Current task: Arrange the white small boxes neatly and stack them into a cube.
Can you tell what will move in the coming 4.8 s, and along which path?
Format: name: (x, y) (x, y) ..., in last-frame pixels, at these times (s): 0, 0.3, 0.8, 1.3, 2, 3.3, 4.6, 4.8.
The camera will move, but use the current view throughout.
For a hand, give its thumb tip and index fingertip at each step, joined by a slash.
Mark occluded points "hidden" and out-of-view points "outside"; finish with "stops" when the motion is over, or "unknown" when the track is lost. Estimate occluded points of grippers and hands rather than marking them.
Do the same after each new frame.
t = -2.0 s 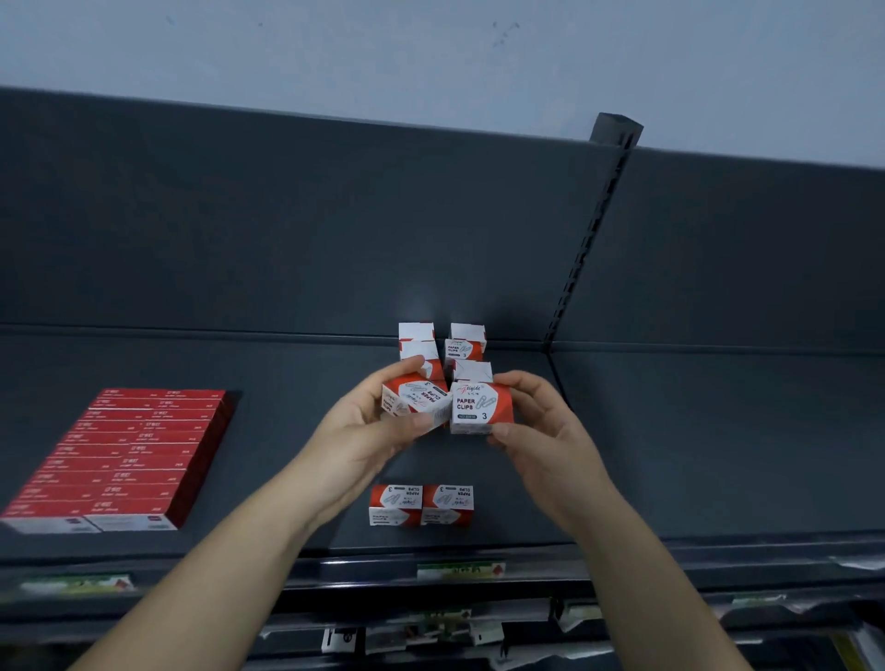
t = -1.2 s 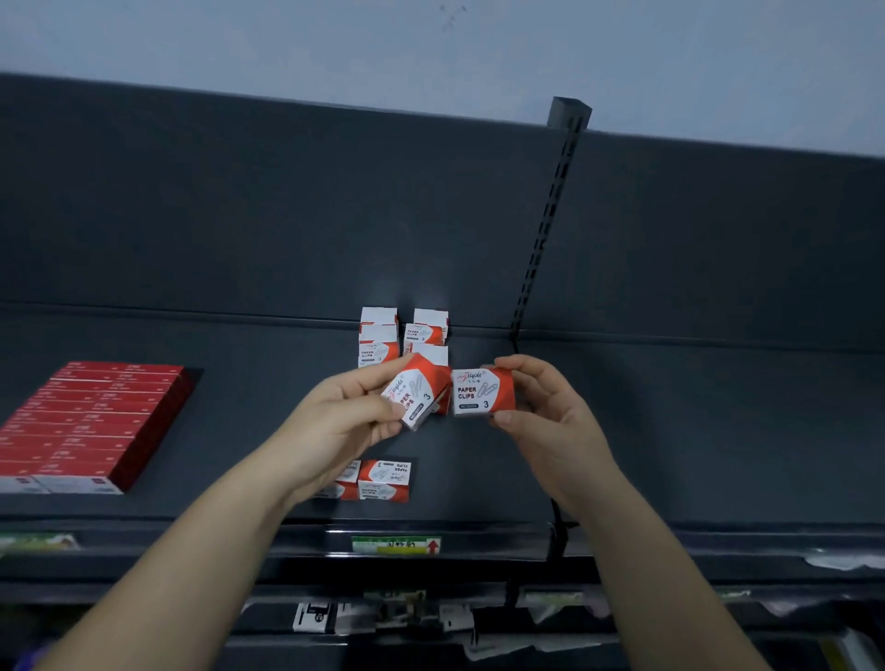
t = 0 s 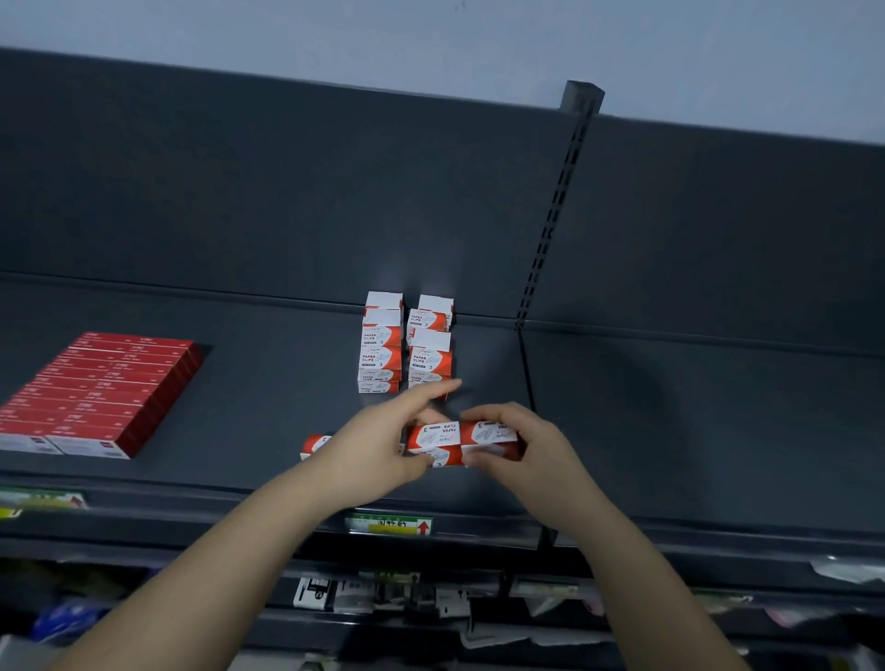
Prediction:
white and red paper clip box: (315, 447) (315, 447) (336, 452) (338, 456) (343, 456) (328, 454) stops
white and red paper clip box: (434, 443) (439, 468) (435, 464) (430, 464) stops
white and red paper clip box: (488, 440) (486, 468) (478, 466) (469, 462) (465, 459) (452, 448) stops
white and red paper clip box: (380, 360) (380, 360) (380, 360) (380, 360) (380, 360) (374, 368) (341, 295) (341, 295)
white and red paper clip box: (430, 361) (430, 361) (430, 361) (430, 361) (430, 361) (427, 374) (400, 299) (402, 299)
left hand: (433, 463)/(461, 379) (433, 475)/(470, 411) (369, 486)/(379, 415) (366, 483)/(377, 444) (367, 482)/(375, 448) (361, 389)/(374, 354) (329, 298)/(348, 271) (327, 294)/(346, 266)
right hand: (466, 455)/(460, 420) (463, 483)/(460, 450) (449, 483)/(447, 447) (442, 480)/(439, 450) (444, 483)/(438, 448) (427, 393)/(433, 358) (422, 289)/(398, 269) (419, 291)/(401, 271)

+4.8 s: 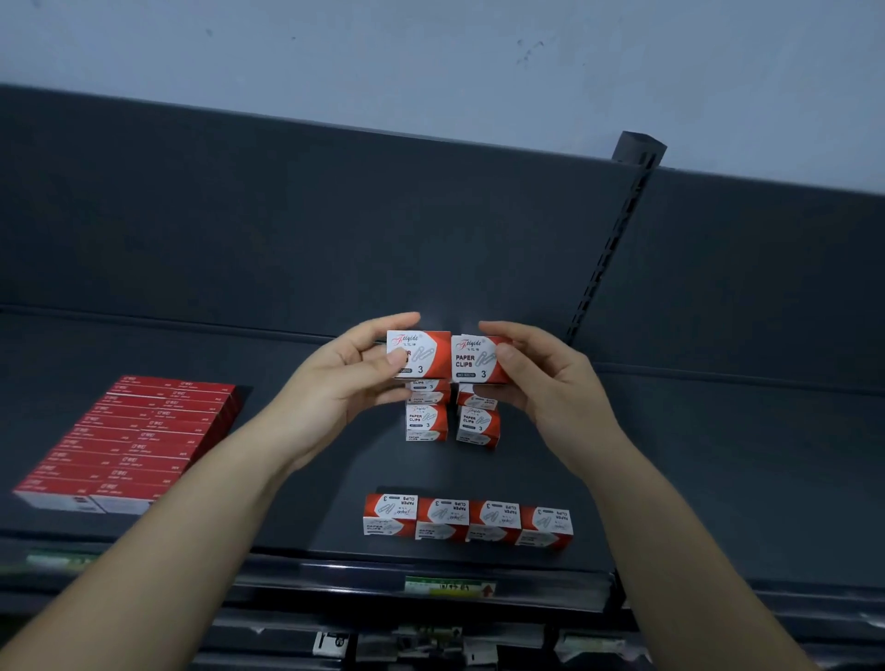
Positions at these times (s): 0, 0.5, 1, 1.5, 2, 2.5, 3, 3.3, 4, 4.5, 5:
white and red paper clip box: (419, 354) (415, 411) (396, 460) (394, 474) (392, 481) stops
white and red paper clip box: (481, 358) (471, 414) (447, 465) (445, 473) (443, 482) stops
white and red paper clip box: (427, 422) (427, 422) (427, 422) (427, 422) (427, 422) (427, 422) (427, 422) (427, 423) (414, 432) (451, 392) (482, 384)
white and red paper clip box: (478, 426) (478, 426) (478, 426) (478, 426) (478, 426) (478, 426) (478, 426) (478, 427) (487, 445) (507, 398) (546, 393)
left hand: (410, 356)/(421, 322) (408, 427)/(405, 396) (398, 474)/(412, 448) (403, 495)/(415, 467) (399, 539)/(416, 467) (402, 536)/(416, 466) (410, 538)/(419, 449) (409, 421)/(419, 400) (406, 443)/(420, 402) (435, 408)/(450, 365) (472, 410)/(478, 360)
right hand: (499, 350)/(480, 329) (470, 407)/(474, 395) (443, 473)/(440, 450) (422, 529)/(432, 462) (426, 530)/(431, 464) (427, 525)/(432, 470) (429, 507)/(437, 451) (482, 428)/(486, 399) (483, 454)/(480, 417) (499, 420)/(500, 369) (546, 420)/(546, 360)

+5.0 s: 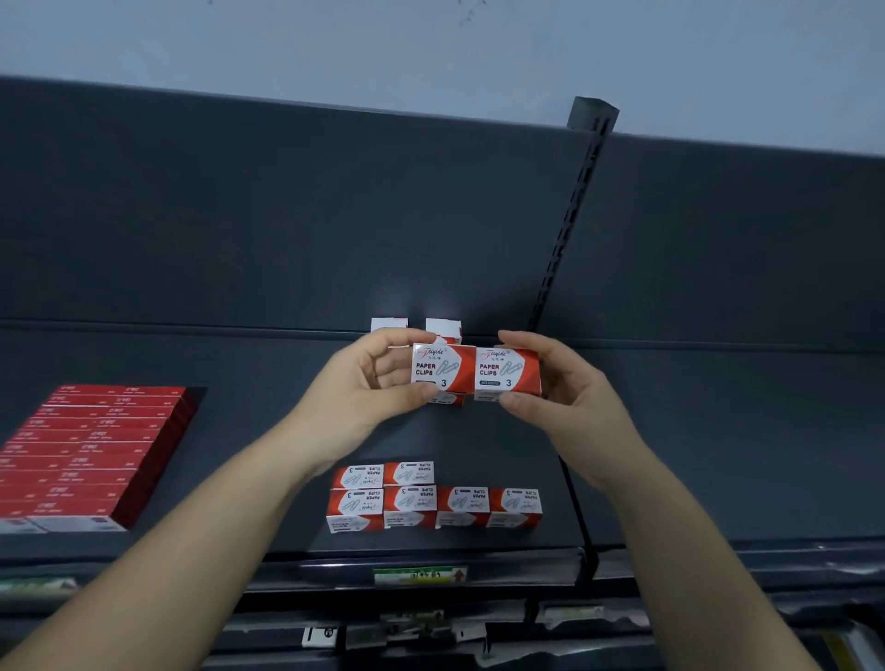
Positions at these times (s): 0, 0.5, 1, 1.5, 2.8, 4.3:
white and red paper clip box: (442, 368) (461, 390) (469, 411) (475, 454) (461, 472) (460, 473)
white and red paper clip box: (506, 374) (521, 391) (527, 411) (516, 455) (504, 470) (509, 475)
left hand: (428, 396)/(432, 345) (452, 415)/(452, 368) (479, 420)/(489, 382) (485, 454)/(486, 432) (401, 554)/(405, 450) (396, 394)/(393, 359)
right hand: (502, 402)/(500, 340) (516, 412)/(507, 368) (511, 424)/(524, 360) (507, 459)/(491, 431) (480, 531)/(480, 447) (444, 401)/(442, 356)

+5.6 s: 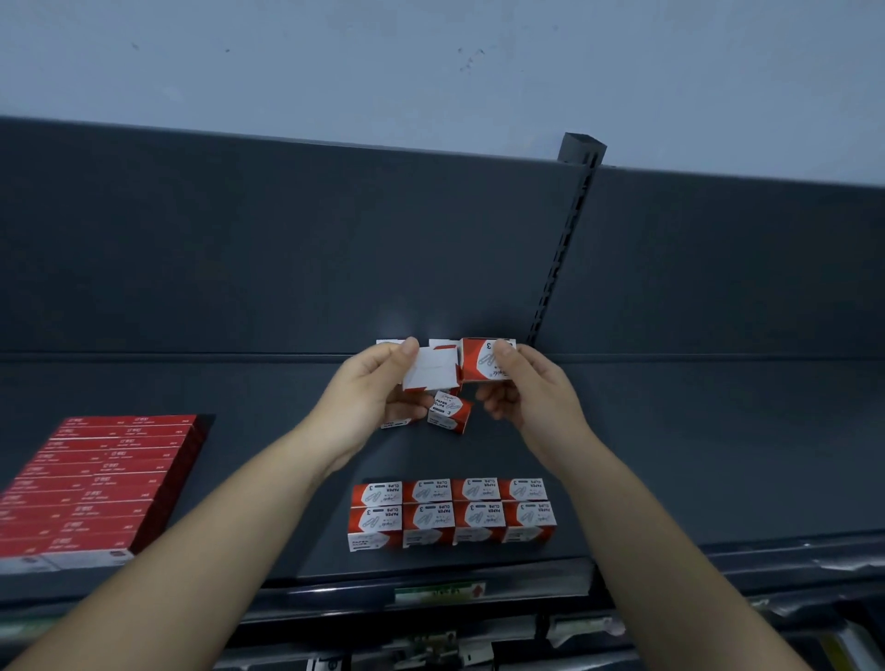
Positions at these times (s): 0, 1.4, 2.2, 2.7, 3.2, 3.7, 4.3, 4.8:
white and red paper clip box: (430, 367) (431, 361) (427, 361) (430, 368) (431, 376) (433, 378) (414, 387) (386, 412)
white and red paper clip box: (487, 360) (494, 368) (492, 374) (488, 371) (506, 382) (499, 386) (470, 384) (438, 406)
left hand: (417, 345)/(435, 363) (423, 372)/(418, 329) (418, 371)/(414, 337) (419, 372)/(420, 343) (419, 375)/(422, 347) (422, 382)/(424, 350) (408, 395)/(407, 358) (392, 410)/(394, 393)
right hand: (494, 345)/(478, 364) (500, 354)/(479, 367) (504, 371)/(496, 356) (476, 386)/(477, 352) (507, 351)/(483, 355) (509, 366)/(471, 372) (467, 376)/(457, 367) (426, 403)/(432, 382)

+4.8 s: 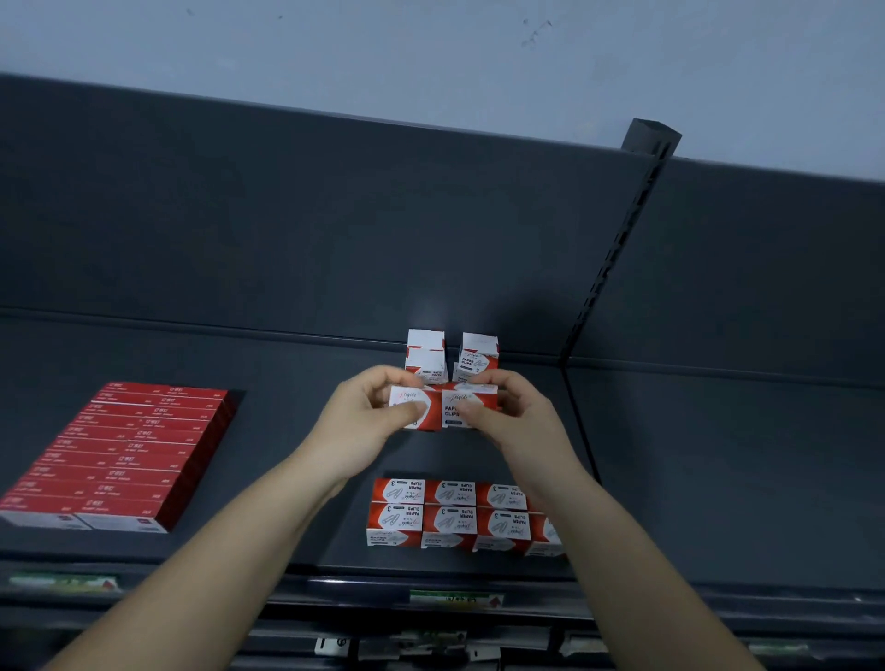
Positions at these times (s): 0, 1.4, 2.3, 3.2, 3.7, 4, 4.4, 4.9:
white and red paper clip box: (415, 408) (400, 467) stops
white and red paper clip box: (470, 407) (450, 471) stops
white and red paper clip box: (432, 407) (432, 407) (424, 399) (477, 335) (502, 374) (512, 417) (506, 451) (503, 464)
white and red paper clip box: (477, 414) (477, 414) (470, 409) (542, 344) (566, 385) (573, 424) (551, 455) (542, 468)
left hand: (421, 406)/(425, 388) (405, 487)/(417, 463) (431, 416)/(415, 391) (471, 366)/(470, 310) (492, 381)/(499, 348) (516, 427)/(521, 389) (503, 456)/(517, 432) (502, 458)/(508, 448)
right hand: (457, 402)/(465, 381) (425, 516)/(432, 455) (461, 422)/(486, 401) (546, 376)/(565, 334) (565, 412)/(586, 371) (558, 440)/(556, 393) (540, 464)/(529, 435) (537, 474)/(518, 449)

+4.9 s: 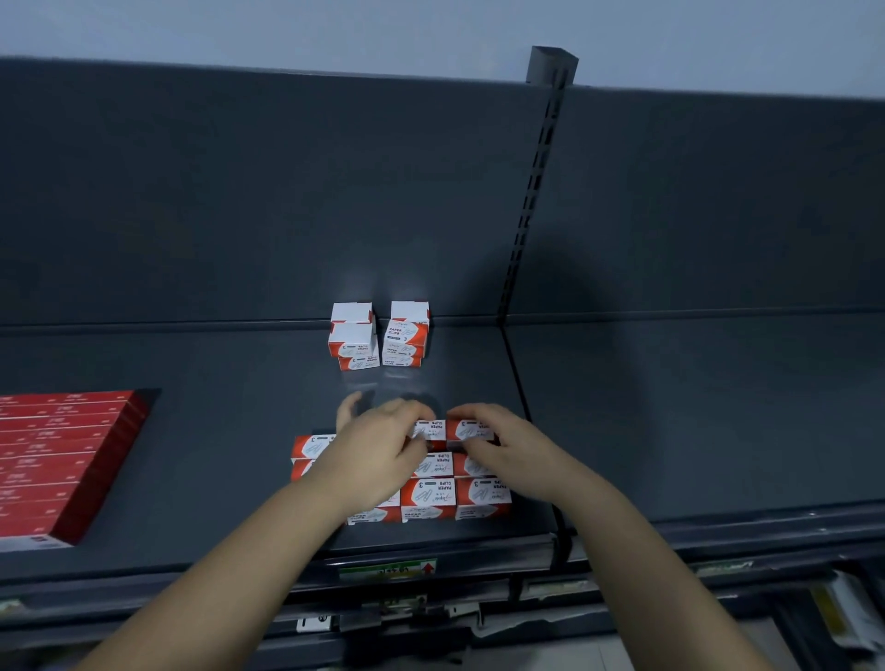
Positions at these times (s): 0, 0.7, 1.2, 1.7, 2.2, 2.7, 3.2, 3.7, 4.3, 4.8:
white and red paper clip box: (351, 339) (351, 339) (351, 339) (357, 336) (339, 320) (345, 308) (345, 309) (338, 328) (344, 341) (325, 338)
white and red paper clip box: (407, 333) (407, 333) (407, 333) (403, 332) (405, 325) (404, 305) (412, 316) (422, 323) (410, 339) (386, 334)
left hand: (424, 426)/(434, 415) (437, 458)/(434, 421) (358, 379)/(349, 333) (313, 389)/(333, 355) (329, 333)/(328, 299) (321, 294)/(332, 279) (333, 309)/(346, 284) (332, 317)/(349, 298) (341, 321)/(365, 317) (325, 321)/(340, 304)
right hand: (465, 437)/(445, 415) (431, 466)/(430, 427) (423, 384)/(424, 334) (416, 365)/(410, 316) (411, 334)/(412, 317) (420, 306)/(407, 287) (423, 321)/(418, 312) (421, 336)/(437, 295) (434, 325)/(413, 308) (394, 329)/(392, 308)

